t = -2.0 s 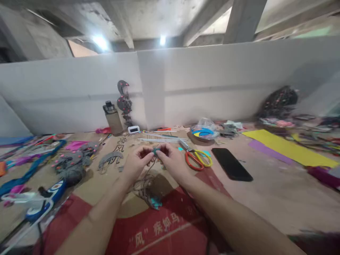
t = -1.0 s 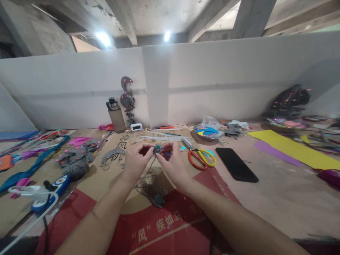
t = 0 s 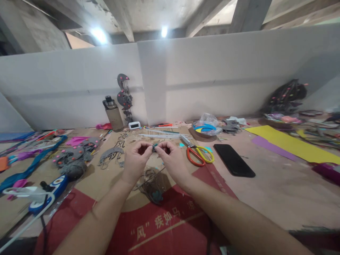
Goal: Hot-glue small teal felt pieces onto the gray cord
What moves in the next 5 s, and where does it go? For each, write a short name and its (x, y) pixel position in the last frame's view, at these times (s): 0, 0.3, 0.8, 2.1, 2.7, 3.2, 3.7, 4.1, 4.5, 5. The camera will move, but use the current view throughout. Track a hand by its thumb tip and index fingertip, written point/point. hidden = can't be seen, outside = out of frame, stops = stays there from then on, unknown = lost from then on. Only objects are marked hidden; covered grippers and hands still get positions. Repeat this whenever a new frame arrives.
left hand: (152, 146)/(152, 147) (153, 147)/(153, 148) (153, 147)/(153, 148) (136, 141)/(132, 148) (144, 144)/(142, 142) (137, 139)/(136, 144) (139, 142)/(137, 139) (139, 142)/(137, 140) (144, 143)/(143, 140) (145, 146)/(146, 145)
right hand: (157, 146)/(158, 150) (156, 147)/(158, 150) (156, 147)/(159, 151) (163, 144)/(165, 148) (162, 145)/(164, 149) (161, 147)/(162, 151) (155, 154)/(155, 155) (159, 148)/(160, 152) stops

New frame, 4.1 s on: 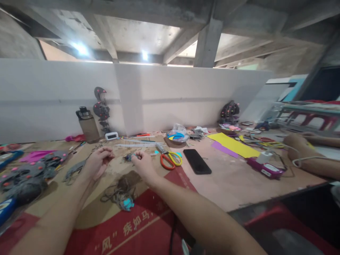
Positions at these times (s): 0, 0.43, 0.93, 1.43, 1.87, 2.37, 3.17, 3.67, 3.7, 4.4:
small teal felt star: hidden hidden hidden (130, 162) (130, 162) (124, 155) (114, 150) (116, 150) (116, 150) (111, 148)
blue hot glue gun: (131, 157) (131, 157) (131, 157) (131, 157) (131, 157) (131, 157) (137, 162) (142, 151) (142, 150) (133, 146)
left hand: (114, 152)/(112, 150) (118, 153)/(118, 150) (119, 155)/(120, 154) (129, 159)/(131, 158) (130, 158)/(130, 160) (122, 152)/(121, 154) (112, 148)/(110, 150) (113, 149)/(111, 151) (113, 149)/(111, 151) (108, 148)/(108, 148)

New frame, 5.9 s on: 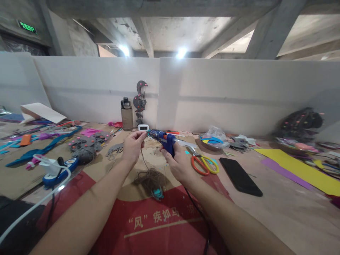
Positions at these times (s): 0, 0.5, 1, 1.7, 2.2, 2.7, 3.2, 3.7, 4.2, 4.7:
small teal felt star: (149, 132) (148, 133) (149, 132) (149, 133) (148, 133) (149, 133) (149, 133) (151, 133) (157, 137) (161, 140)
blue hot glue gun: (166, 139) (165, 139) (166, 139) (165, 139) (166, 139) (167, 138) (167, 139) (170, 137) (167, 148) hidden
left hand: (147, 132)/(147, 133) (146, 132)/(147, 133) (147, 132)/(147, 133) (147, 132)/(147, 133) (146, 132)/(146, 133) (147, 132)/(147, 133) (147, 132)/(147, 133) (148, 132)/(148, 133) (153, 136)/(153, 136) (157, 139)/(157, 139)
right hand: (163, 149)/(162, 145) (163, 149)/(162, 144) (164, 149)/(163, 144) (163, 150)/(162, 146) (163, 150)/(162, 146) (164, 149)/(164, 147) (165, 149)/(164, 146) (167, 147)/(167, 143) (169, 152)/(172, 155) (159, 145)/(164, 143)

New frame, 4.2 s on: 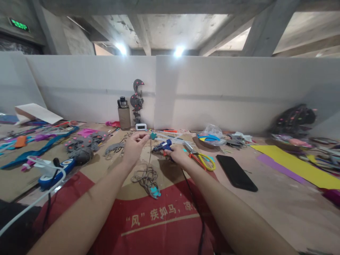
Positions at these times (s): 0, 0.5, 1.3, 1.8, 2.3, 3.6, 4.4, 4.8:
small teal felt star: (153, 136) (157, 139) (160, 141) (160, 144) (158, 143) (161, 144) (157, 145) (160, 148)
left hand: (149, 135)/(150, 135) (153, 138)/(154, 138) (157, 140)/(157, 141) (158, 141)/(156, 143) (157, 140)/(156, 143) (159, 141)/(160, 143) (159, 141)/(156, 143) (160, 144)/(157, 145)
right hand: (166, 150)/(169, 153) (155, 144)/(161, 142) (161, 142)/(161, 146) stops

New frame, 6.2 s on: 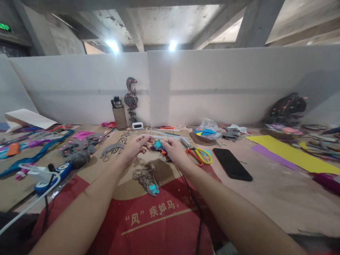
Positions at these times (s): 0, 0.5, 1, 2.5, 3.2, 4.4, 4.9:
small teal felt star: (158, 145) (159, 143) (156, 145) (155, 146) (156, 148) (124, 132) (117, 128)
left hand: (150, 138)/(152, 140) (142, 135)/(138, 143) (145, 142)/(144, 143) (153, 146)/(153, 147) (155, 148)/(156, 146) (124, 129)/(122, 130) (116, 127)/(113, 128)
right hand: (162, 141)/(162, 146) (162, 140)/(163, 146) (160, 142)/(161, 147) (158, 144)/(155, 144) (158, 145)/(158, 146) (149, 148)/(143, 149) (156, 145)/(149, 159)

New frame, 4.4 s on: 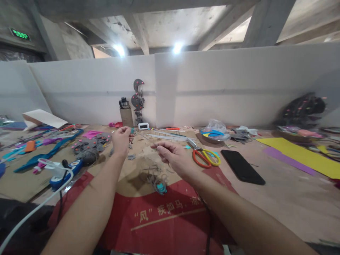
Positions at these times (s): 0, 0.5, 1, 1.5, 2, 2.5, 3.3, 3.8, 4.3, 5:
small teal felt star: (132, 131) (125, 127) (148, 132) (148, 133) (148, 133) (149, 134) (148, 134) (149, 134) (149, 134) hidden
gray cord: (152, 176) (148, 181) (147, 179) (147, 179) (147, 179) (147, 180) (147, 179) (147, 179) (147, 180) (150, 180)
blue hot glue gun: (157, 147) (165, 148) (170, 148) (177, 128) (168, 134) (167, 134) (166, 135) (166, 136) (174, 132) hidden
left hand: (132, 129)/(130, 130) (124, 126)/(122, 127) (148, 131)/(145, 131) (148, 131)/(146, 131) (147, 131)/(146, 131) (149, 132)/(147, 132) (149, 131)/(147, 132) (149, 131)/(147, 132) (149, 132)/(149, 132) (161, 143)/(164, 141)
right hand: (158, 147)/(151, 148) (165, 144)/(158, 158) (173, 149)/(176, 150) (173, 139)/(172, 134) (164, 144)/(164, 137) (164, 144)/(164, 138) (164, 146)/(163, 139) (164, 146)/(163, 140) (170, 140)/(171, 135) (163, 140)/(167, 140)

